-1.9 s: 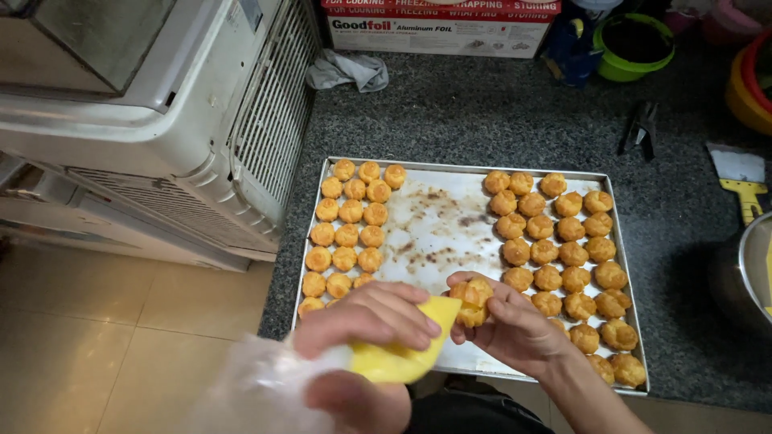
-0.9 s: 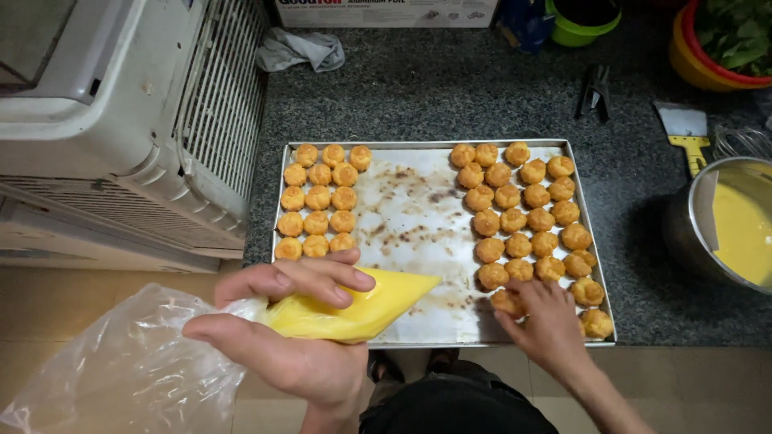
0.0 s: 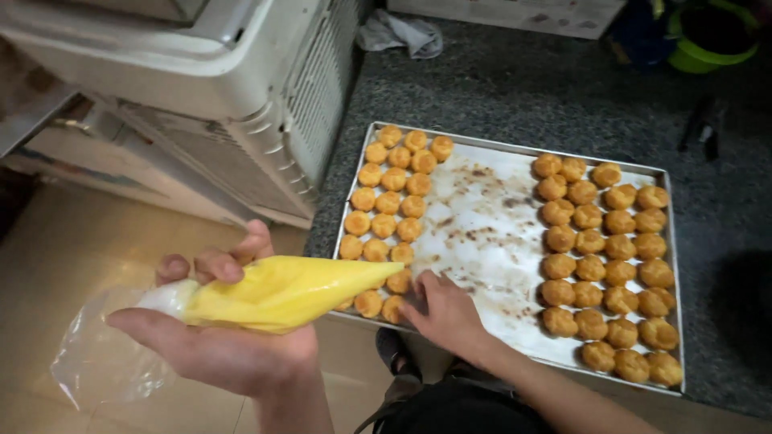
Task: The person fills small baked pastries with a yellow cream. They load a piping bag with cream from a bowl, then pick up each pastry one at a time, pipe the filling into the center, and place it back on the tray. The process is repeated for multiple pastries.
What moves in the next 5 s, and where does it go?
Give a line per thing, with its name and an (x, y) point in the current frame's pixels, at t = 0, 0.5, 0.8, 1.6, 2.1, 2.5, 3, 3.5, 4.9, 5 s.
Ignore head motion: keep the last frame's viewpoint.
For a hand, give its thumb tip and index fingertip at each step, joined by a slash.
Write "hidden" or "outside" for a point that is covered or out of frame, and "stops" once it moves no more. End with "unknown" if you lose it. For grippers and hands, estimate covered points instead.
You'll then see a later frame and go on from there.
piping bag of yellow cream: (275, 295) (287, 298) (343, 283) (486, 344) (499, 369) (499, 375) (503, 384) (492, 378) (408, 326) (411, 327)
golden cream puff: (394, 309) (425, 300) (500, 276) (531, 303) (522, 300) (526, 304) (527, 303) (536, 299) (543, 346) (541, 346)
left hand: (112, 329)/(185, 276) (124, 325)/(204, 273) (191, 285)/(263, 239) (385, 388)/(476, 323) (527, 369)/(525, 376) (537, 344)/(511, 375) (547, 368)/(514, 393) (492, 369)/(518, 380) (282, 348)/(356, 277) (285, 347)/(362, 276)
right hand: (403, 308)/(421, 297) (422, 308)/(436, 282) (515, 276)/(485, 253) (543, 311)/(500, 285) (541, 305)/(492, 283) (544, 308)/(492, 284) (542, 306)/(491, 280) (547, 306)/(500, 275) (547, 354)/(539, 323) (539, 355)/(537, 332)

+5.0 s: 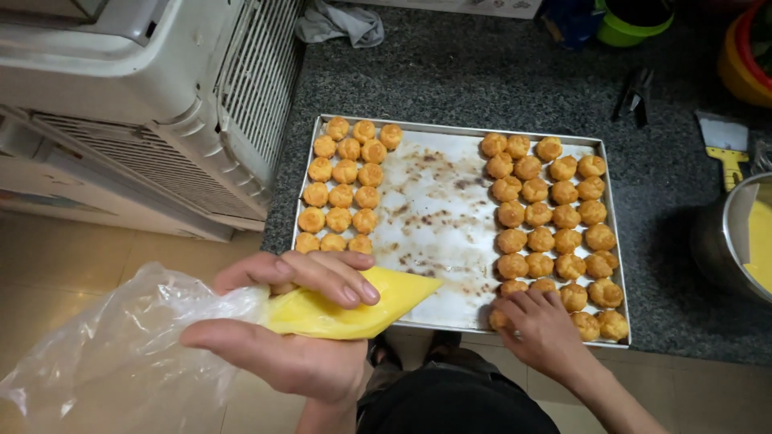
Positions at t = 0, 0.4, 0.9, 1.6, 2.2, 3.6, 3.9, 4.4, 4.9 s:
piping bag of yellow cream: (338, 313) (261, 301) (239, 313) (390, 293) (426, 352) (421, 334) (377, 320) (360, 312) (253, 315)
golden cream puff: (365, 271) (365, 271) (378, 261) (513, 249) (490, 266) (484, 278) (483, 262) (491, 290) (489, 289)
left hand: (195, 352)/(283, 268) (87, 376)/(151, 270) (52, 403)/(131, 293) (242, 352)/(315, 254) (451, 330)/(452, 340) (381, 395)/(439, 331) (256, 395)/(312, 280) (259, 345)/(311, 270) outside/(118, 305)
right hand: (501, 327)/(497, 305) (396, 286)/(397, 265) (376, 269)/(385, 245) (503, 257)/(452, 245) (496, 274)/(444, 259) (485, 285)/(444, 263) (479, 279)/(462, 250) (488, 304)/(486, 282) (390, 267)/(395, 235)

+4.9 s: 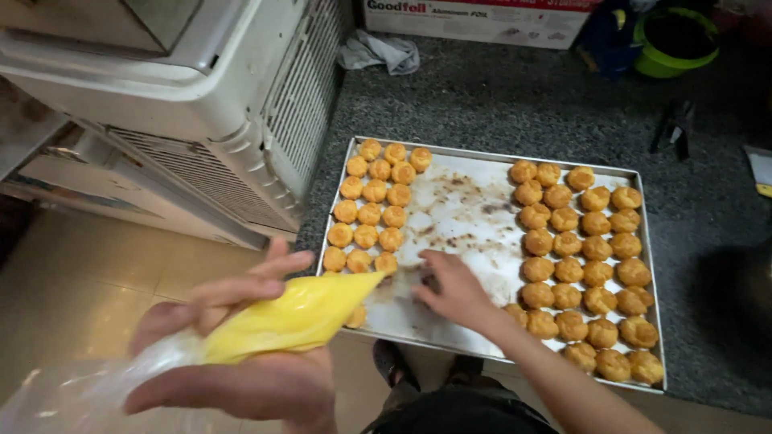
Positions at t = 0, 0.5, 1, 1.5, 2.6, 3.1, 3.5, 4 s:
piping bag of yellow cream: (280, 319) (217, 321) (321, 285) (402, 329) (427, 344) (399, 317) (378, 297) (325, 283)
golden cream puff: (386, 263) (392, 252) (438, 249) (465, 264) (472, 275) (479, 257) (505, 278) hidden
left hand: (166, 424)/(171, 301) (70, 396)/(131, 308) (200, 328)/(256, 253) (334, 333)/(436, 332) (446, 319)/(441, 342) (356, 290)/(431, 324) (301, 342)/(338, 269) (225, 363)/(237, 262)
right hand: (410, 287)/(417, 256) (399, 267)/(409, 237) (471, 269)/(439, 243) (488, 281)/(450, 268) (492, 283)/(450, 268) (490, 278)/(468, 253) (499, 285)/(501, 259) (479, 267)/(482, 250)

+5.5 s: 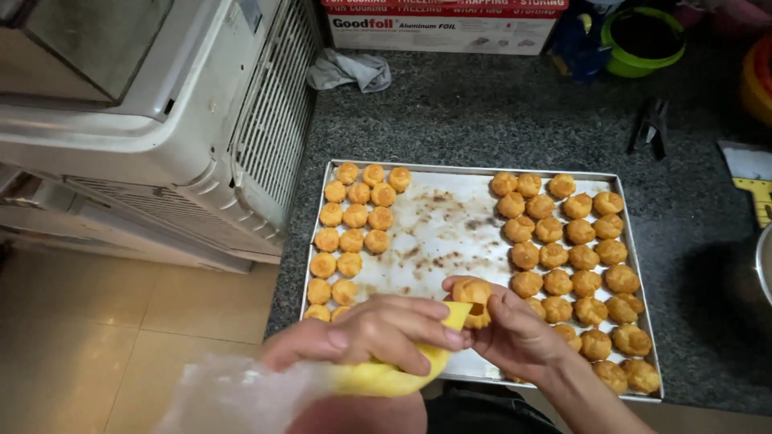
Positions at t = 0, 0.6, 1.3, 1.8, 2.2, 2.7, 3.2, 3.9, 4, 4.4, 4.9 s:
piping bag of yellow cream: (380, 374) (428, 389) (415, 386) (340, 353) (319, 352) (230, 378) (299, 320) (430, 383) (435, 379) (432, 373) (412, 373)
golden cream puff: (472, 301) (469, 313) (467, 309) (502, 264) (493, 272) (496, 279) stops
golden cream puff: (376, 241) (376, 241) (376, 241) (376, 241) (376, 241) (370, 237) (434, 253) (465, 302) (464, 305) (463, 306) (459, 298)
left hand: (281, 356)/(413, 362) (441, 392)/(452, 376) (395, 409)/(419, 359) (233, 408)/(275, 320) (213, 427)/(241, 328) outside/(125, 380) (175, 398)/(218, 307) (387, 376)/(446, 368) (446, 357)/(443, 330) (440, 353)/(430, 346) (393, 367)/(444, 375)
right hand: (490, 303)/(447, 288) (487, 312)/(446, 300) (489, 310)/(448, 293) (496, 273)/(501, 242) (474, 270)/(484, 246) (376, 248)/(386, 224) (462, 266)/(434, 239) (487, 304)/(441, 290) (484, 303)/(439, 292) (482, 302)/(436, 292) (478, 300)/(432, 277)

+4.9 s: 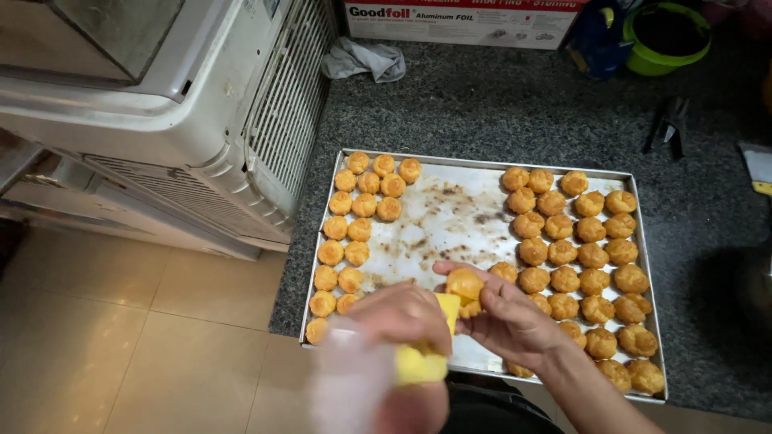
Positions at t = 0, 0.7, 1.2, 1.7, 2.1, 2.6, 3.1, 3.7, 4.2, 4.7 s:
piping bag of yellow cream: (416, 359) (329, 318) (297, 262) (250, 262) (220, 280) (285, 268) (365, 303) (421, 355) (421, 354) (412, 353)
golden cream puff: (464, 289) (499, 248) stops
golden cream puff: (388, 209) (388, 209) (388, 209) (388, 209) (388, 206) (430, 227) (466, 273) (466, 296) (458, 293) (457, 290)
left hand: (398, 350)/(447, 363) (214, 382)/(253, 294) (163, 288)/(212, 247) (130, 275)/(164, 248) (90, 298)/(141, 259) (156, 279)/(207, 223) (248, 335)/(295, 246) (425, 308)/(425, 322) (416, 334)/(423, 345) (403, 350)/(417, 336)
right hand: (483, 293)/(438, 269) (494, 256)/(501, 241) (338, 284)/(324, 249) (345, 279)/(342, 255) (381, 221)/(396, 195) (434, 241)/(425, 206) (489, 281)/(446, 244) (488, 302)/(442, 289) (483, 299)/(432, 284) (481, 294)/(434, 277)

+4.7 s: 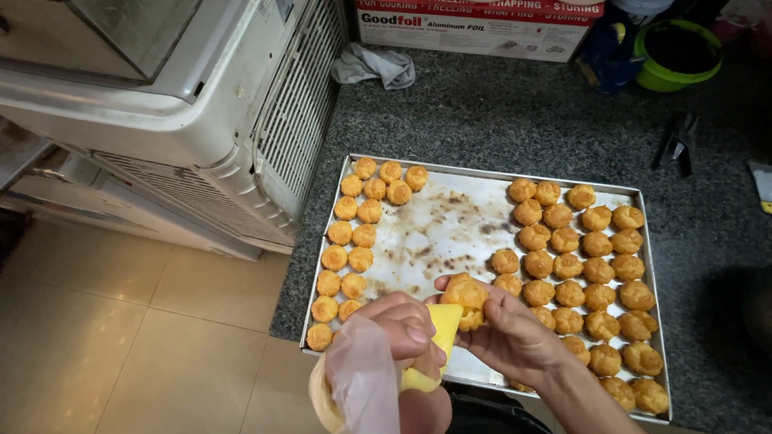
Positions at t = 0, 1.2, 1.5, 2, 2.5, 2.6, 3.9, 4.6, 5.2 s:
piping bag of yellow cream: (420, 364) (326, 316) (306, 305) (236, 328) (308, 299) (327, 296) (426, 356) (391, 363) (306, 330)
golden cream puff: (464, 300) (503, 232) (503, 233) (503, 236) (503, 236) (503, 236) (503, 236) (503, 236) hidden
golden cream puff: (398, 192) (398, 192) (398, 192) (402, 189) (446, 237) (454, 255) (468, 312) (463, 285) (492, 211)
left hand: (411, 360)/(426, 347) (219, 369)/(255, 294) (201, 353)/(233, 280) (240, 358)/(168, 302) (203, 338)/(244, 270) (216, 334)/(260, 261) (445, 340)/(426, 355) (345, 383)/(380, 365) (259, 332)/(287, 336)
right hand: (488, 305)/(440, 286) (490, 241)/(498, 221) (435, 207)/(446, 190) (402, 200)/(409, 178) (450, 257)/(445, 224) (465, 265)/(445, 235) (490, 312)/(446, 298) (465, 301)/(456, 277) (481, 221)/(496, 202)

